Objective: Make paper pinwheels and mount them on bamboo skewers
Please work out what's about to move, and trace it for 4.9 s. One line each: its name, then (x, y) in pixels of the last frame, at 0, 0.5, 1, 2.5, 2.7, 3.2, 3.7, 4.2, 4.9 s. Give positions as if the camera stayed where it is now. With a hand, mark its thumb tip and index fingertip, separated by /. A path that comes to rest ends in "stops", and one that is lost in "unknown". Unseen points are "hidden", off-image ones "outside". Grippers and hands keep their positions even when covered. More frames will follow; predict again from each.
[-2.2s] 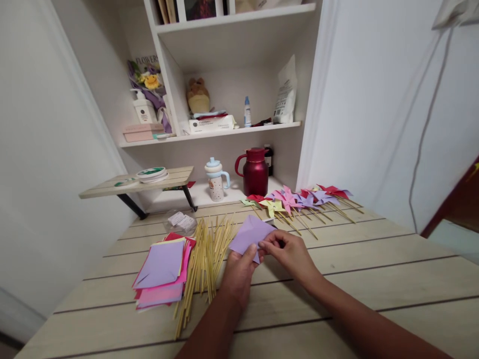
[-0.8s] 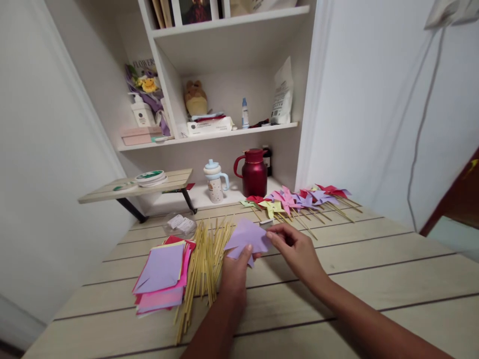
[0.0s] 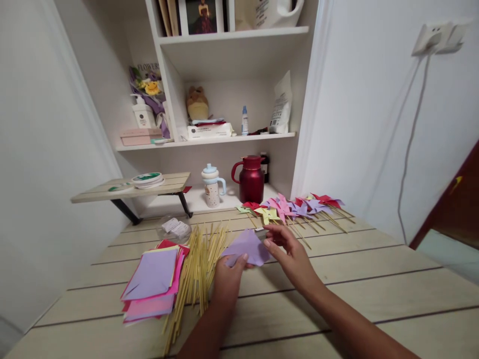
purple paper pinwheel sheet: (246, 248) (248, 250) (254, 252) (254, 250) (255, 249) (257, 248) (255, 250) stops
left hand: (249, 250)/(250, 264) (252, 255)/(253, 268) (252, 257)/(258, 264) (254, 253)/(251, 256) (256, 254)/(250, 259) (244, 246)/(253, 245) (251, 251)/(252, 259) (249, 251)/(246, 266) (254, 252)/(249, 266)
right hand: (267, 241)/(265, 228) (258, 252)/(261, 224) (257, 261)/(257, 253) (261, 248)/(259, 245) (259, 250)/(259, 247) (262, 246)/(259, 245) (259, 250)/(256, 249) (257, 254)/(253, 256) (255, 254)/(254, 257)

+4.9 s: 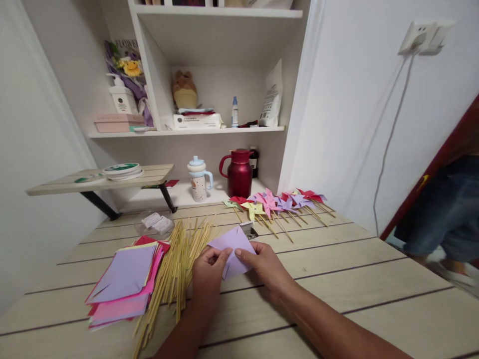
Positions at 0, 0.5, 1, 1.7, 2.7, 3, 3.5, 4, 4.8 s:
purple paper pinwheel sheet: (234, 248) (238, 247) (235, 249) (207, 237) (224, 241) stops
left hand: (233, 249)/(228, 263) (237, 250)/(240, 246) (238, 254)/(237, 255) (210, 240)/(209, 239) (226, 246)/(228, 249) (227, 246)/(229, 247) (231, 247)/(233, 248) (231, 248)/(234, 250) (229, 247)/(232, 253)
right hand: (234, 251)/(233, 254) (240, 246)/(239, 248) (236, 250)/(236, 253) (241, 251)/(241, 227) (233, 258)/(233, 262) (235, 250)/(238, 260) stops

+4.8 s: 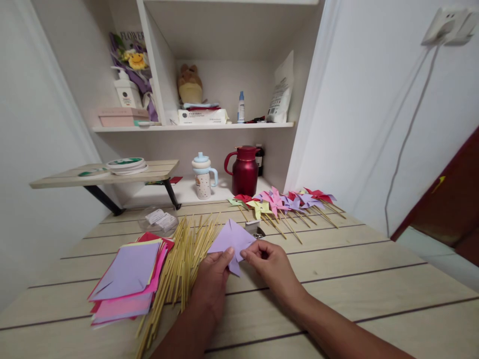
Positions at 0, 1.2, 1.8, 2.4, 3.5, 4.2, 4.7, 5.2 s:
purple paper pinwheel sheet: (232, 241) (244, 248) (248, 250) (253, 236) (245, 245) (244, 245) (232, 246) (238, 249)
left hand: (237, 246)/(239, 253) (241, 254)/(240, 260) (241, 248)/(236, 246) (239, 244)/(243, 242) (247, 247)/(247, 236) (246, 248)/(250, 243) (231, 247)/(232, 245) (237, 248)/(236, 246)
right hand: (242, 252)/(248, 261) (247, 255)/(247, 252) (246, 252)/(244, 245) (255, 236)/(254, 234) (246, 246)/(245, 239) (246, 247)/(244, 241) (245, 244)/(240, 244) (257, 233)/(253, 223)

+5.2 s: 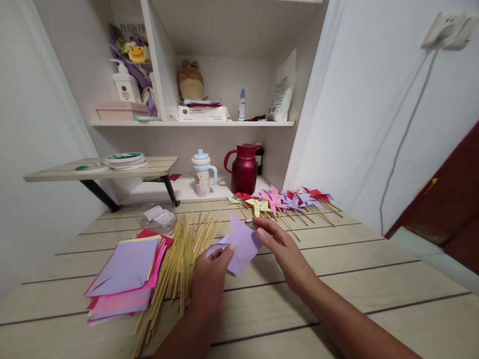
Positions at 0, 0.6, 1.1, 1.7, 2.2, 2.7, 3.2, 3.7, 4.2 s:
purple paper pinwheel sheet: (238, 245) (250, 253) (248, 255) (248, 252) (257, 245) (253, 244) (252, 249) (251, 251) (249, 253)
left hand: (237, 245)/(236, 243) (252, 255)/(249, 254) (254, 253)/(254, 256) (242, 243)/(252, 249) (253, 247)/(264, 253) (254, 252)/(256, 257) (249, 252)/(248, 259) (250, 251)/(247, 261) (248, 251)/(244, 257)
right hand: (258, 229)/(253, 221) (251, 246)/(252, 250) (249, 250)/(253, 250) (249, 248)/(250, 247) (256, 239)/(257, 239) (255, 242)/(256, 242) (253, 243)/(254, 243) (252, 245)/(255, 245) (248, 247)/(249, 251)

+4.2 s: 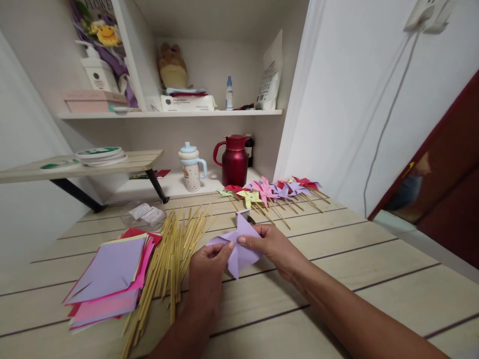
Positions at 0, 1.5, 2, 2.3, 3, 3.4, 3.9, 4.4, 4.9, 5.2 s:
right hand: (237, 239)/(238, 243) (239, 242)/(241, 242) (239, 234)/(238, 241) (241, 234)/(244, 243) (241, 239)/(241, 246) (243, 245)/(239, 244) (238, 249)/(240, 247) (240, 244)/(239, 247) (238, 249)/(238, 248) (235, 245)/(234, 249)

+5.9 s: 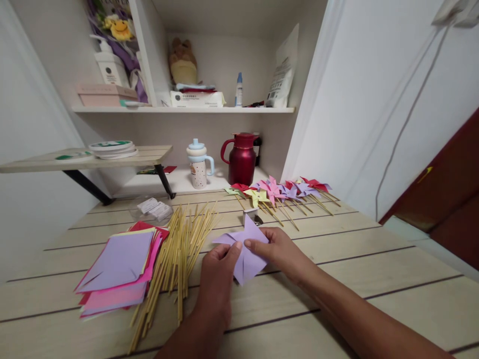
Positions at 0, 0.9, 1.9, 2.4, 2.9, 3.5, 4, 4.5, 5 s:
purple paper pinwheel sheet: (244, 246) (244, 246) (224, 231) (230, 232) (231, 232) stops
left hand: (244, 241)/(246, 247) (243, 240)/(245, 248) (221, 228)/(224, 231) (229, 232)/(232, 240) unknown
right hand: (244, 245)/(246, 249) (246, 243)/(250, 250) (247, 252)/(230, 246) (246, 245)/(238, 244) (246, 237)/(242, 236) (245, 238)/(245, 242) (244, 240)/(245, 236) (243, 244)/(244, 248) (246, 240)/(251, 247)

